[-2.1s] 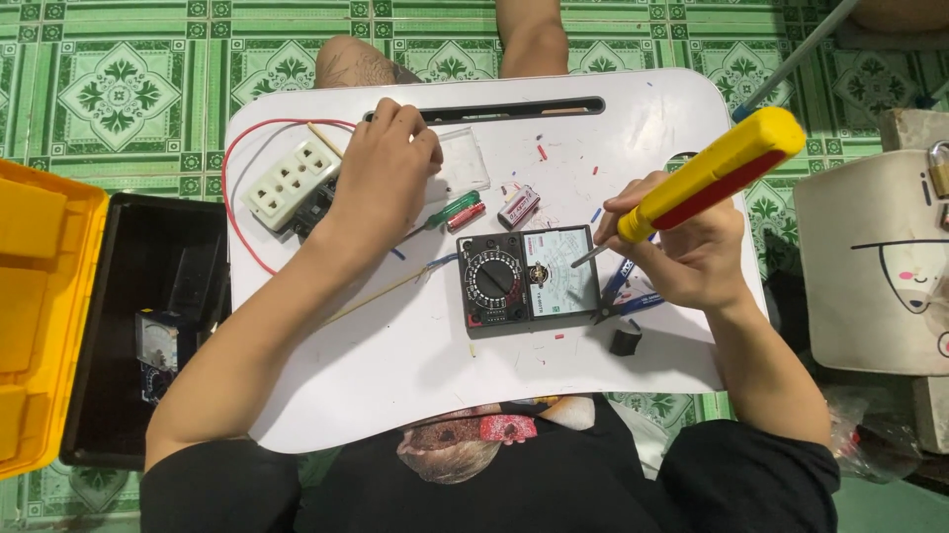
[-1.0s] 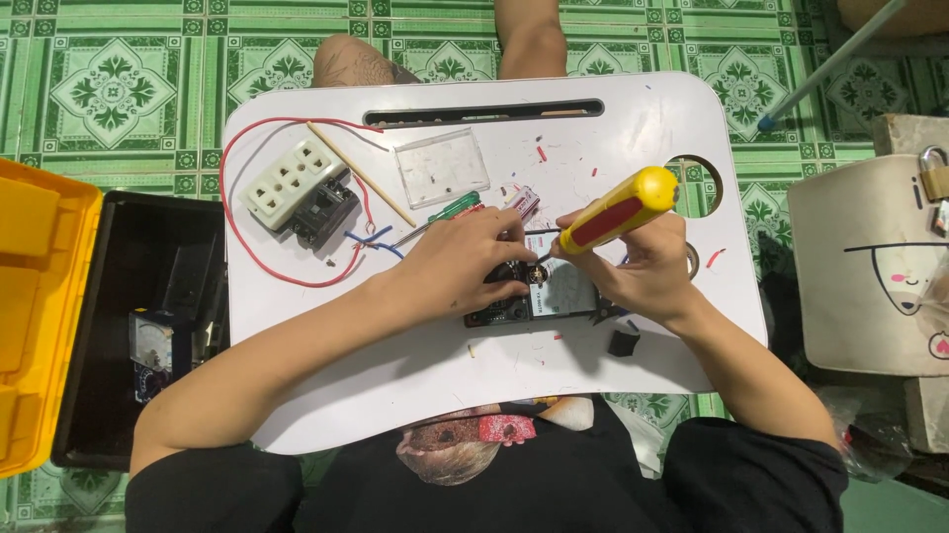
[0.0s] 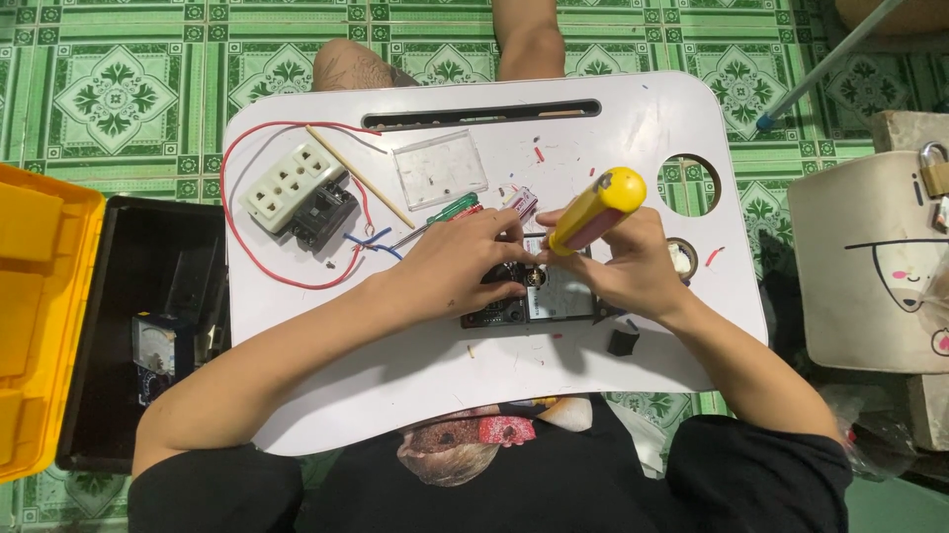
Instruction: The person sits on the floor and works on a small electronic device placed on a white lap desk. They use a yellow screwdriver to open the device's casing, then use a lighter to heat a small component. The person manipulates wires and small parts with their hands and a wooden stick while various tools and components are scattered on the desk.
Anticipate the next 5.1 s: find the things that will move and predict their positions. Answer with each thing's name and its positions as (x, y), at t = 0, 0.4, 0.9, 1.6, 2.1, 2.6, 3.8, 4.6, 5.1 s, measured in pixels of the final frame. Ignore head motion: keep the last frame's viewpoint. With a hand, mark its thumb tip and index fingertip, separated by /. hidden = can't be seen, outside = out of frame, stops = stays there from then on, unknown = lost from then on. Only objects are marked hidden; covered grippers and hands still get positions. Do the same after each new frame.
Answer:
yellow and red screwdriver: (590, 215) (589, 224) (594, 228) (655, 208) (694, 177) (670, 156) (666, 147) (668, 132) (607, 146)
left hand: (520, 289)/(526, 262) (518, 291)/(529, 262) (519, 291)/(527, 260) (536, 271)/(529, 256) (453, 185)/(452, 188) (522, 256)/(525, 263) (498, 282)/(517, 267) (538, 262)/(534, 254) (525, 257)/(527, 264)
right hand: (548, 258)/(546, 234) (556, 259)/(545, 242) (563, 257)/(550, 229) (582, 248)/(574, 209) (599, 224)/(603, 186) (598, 215)/(600, 188) (597, 212)/(599, 178) (611, 192)/(633, 138) (631, 179)/(628, 147)

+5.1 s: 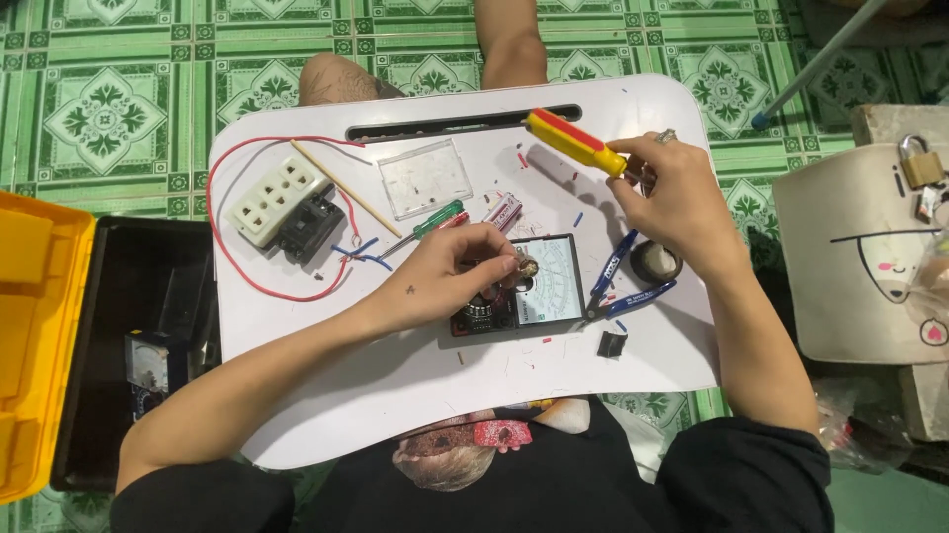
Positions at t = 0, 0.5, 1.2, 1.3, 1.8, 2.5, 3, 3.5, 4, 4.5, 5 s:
small round metal meter movement: (526, 266) (510, 247) (512, 256) (515, 260) (518, 269) (518, 264) (513, 256) (513, 259) (512, 261) (512, 259) (517, 265)
left hand: (511, 261)/(514, 268) (491, 244)/(495, 247) (495, 254)/(498, 256) (497, 255)/(500, 259) (505, 262)/(505, 265) (501, 258)/(501, 261) (499, 252)/(500, 253) (503, 254)/(504, 256) (503, 254)/(500, 255) (498, 253)/(499, 255) (503, 256)/(505, 265)
right hand: (614, 181)/(609, 149) (592, 201)/(595, 158) (558, 230)/(555, 194) (528, 268)/(531, 230) (515, 268)/(514, 261) (525, 262)/(525, 256) (533, 258)/(529, 249) (524, 258)/(519, 257) (522, 260)/(514, 259) (520, 264)/(513, 260) (518, 273)/(515, 258)

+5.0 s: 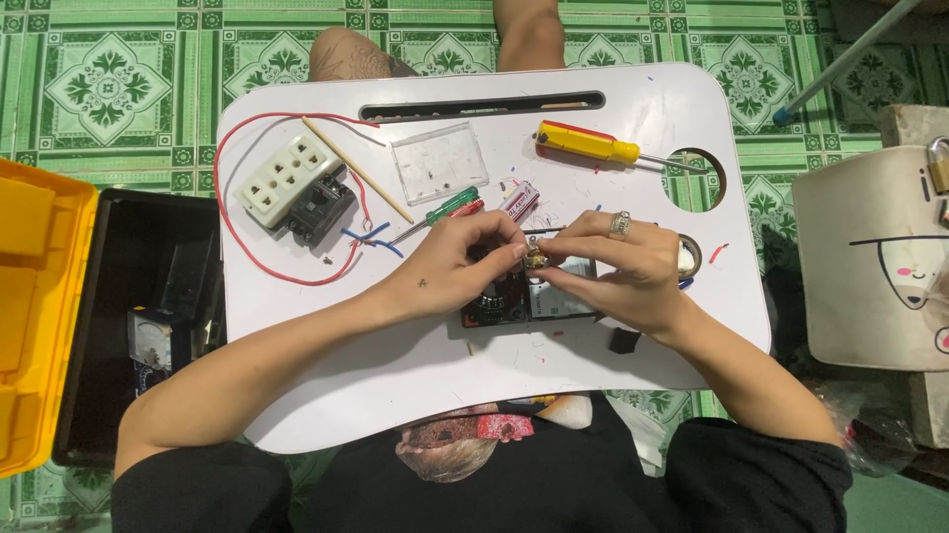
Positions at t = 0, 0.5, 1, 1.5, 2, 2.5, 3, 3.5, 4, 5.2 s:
small round metal meter movement: (535, 255) (534, 254) (525, 245) (530, 251) (532, 257) (498, 204) (429, 125) (447, 136) (503, 195) (526, 244)
left hand: (519, 245)/(520, 254) (516, 245)/(518, 252) (512, 236)/(516, 244) (518, 244)/(524, 253) (520, 242)/(523, 251) (485, 202)/(501, 203) (420, 121)/(422, 124) (435, 130)/(439, 138) (492, 184)/(505, 183) (521, 257)/(529, 213)
right hand: (536, 264)/(534, 247) (538, 264)/(534, 243) (599, 226)/(575, 220) (539, 262)/(546, 251) (542, 258)/(547, 257) (567, 240)/(577, 242) (462, 172)/(461, 168) (562, 196)/(531, 197) (575, 217)/(554, 206) (531, 259)/(546, 210)

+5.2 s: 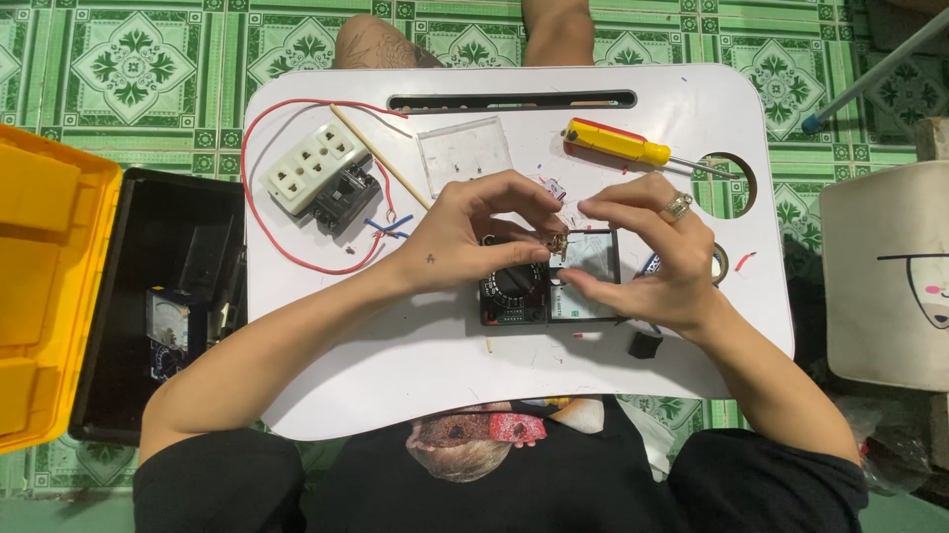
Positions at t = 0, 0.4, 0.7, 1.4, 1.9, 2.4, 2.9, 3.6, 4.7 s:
left hand: (550, 256)/(561, 211) (556, 271)/(560, 218) (559, 276)/(560, 228) (559, 261)/(560, 224) (558, 258)/(562, 228) (560, 262)/(561, 211) (557, 261)/(561, 217) stops
right hand: (560, 258)/(580, 209) (562, 258)/(569, 237) (566, 252)/(575, 244) (565, 250)/(569, 249) (568, 257)/(577, 252) (567, 263)/(590, 261) (567, 263)/(585, 252) (560, 266)/(572, 251) (573, 245)/(574, 249)

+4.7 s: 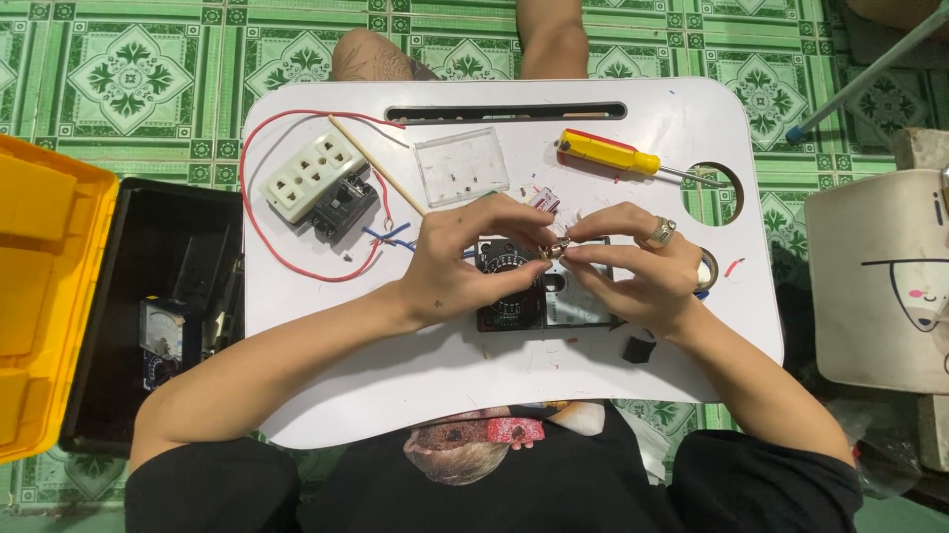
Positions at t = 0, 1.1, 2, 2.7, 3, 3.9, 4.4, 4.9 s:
small round metal meter movement: (556, 249) (558, 246) (557, 261) (555, 248) (555, 243) (560, 269) (531, 223) (520, 189)
left hand: (548, 262)/(554, 220) (548, 259)/(554, 215) (553, 277)/(555, 211) (549, 257)/(554, 209) (551, 254)/(555, 213) (557, 281)/(564, 237) (538, 244)/(534, 195) (521, 198)/(525, 174)
right hand: (566, 251)/(568, 255) (566, 255)/(568, 254) (572, 268)/(564, 269) (582, 287)/(565, 261) (602, 242)/(574, 238) (566, 267)/(566, 270) (627, 206)/(626, 199) (643, 177)/(649, 148)

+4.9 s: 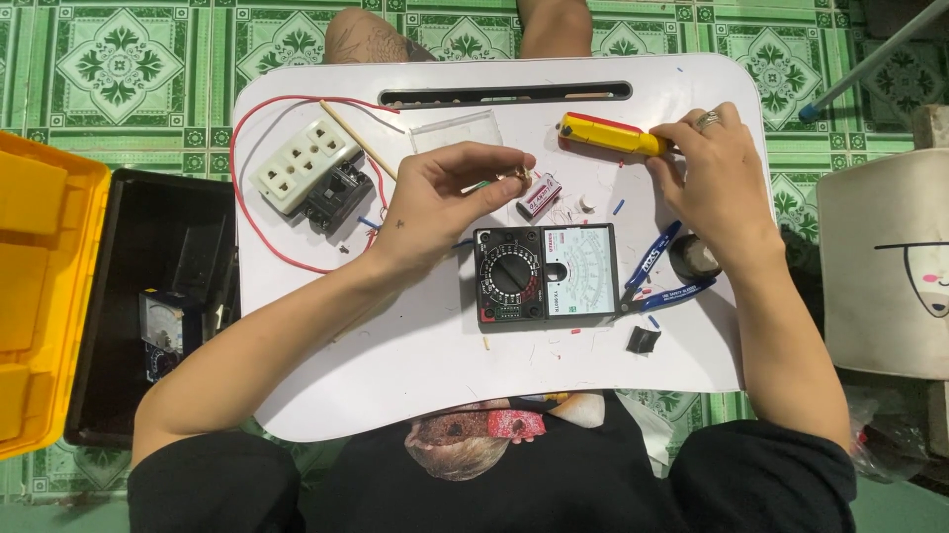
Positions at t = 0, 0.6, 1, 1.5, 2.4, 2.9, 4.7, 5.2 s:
yellow and red screwdriver: (626, 138) (602, 161) stops
small round metal meter movement: (520, 176) (503, 153) (486, 138) (474, 139) (532, 260) (449, 182) (491, 163) (475, 162)
small green screwdriver: (474, 188) (474, 188) (474, 188) (470, 217) (629, 245) (604, 235) (693, 175) (693, 175)
left hand: (522, 186)/(525, 160) (498, 161)/(508, 134) (477, 140)/(477, 111) (464, 141)/(472, 111) (528, 266)/(540, 247) (452, 196)/(446, 166) (495, 175)/(475, 162) (481, 173)/(463, 157)
right hand: (650, 160)/(656, 129) (606, 181)/(615, 150) (484, 197)/(479, 202) (458, 218)/(455, 211) (621, 263)/(604, 251) (633, 226)/(603, 223) unknown

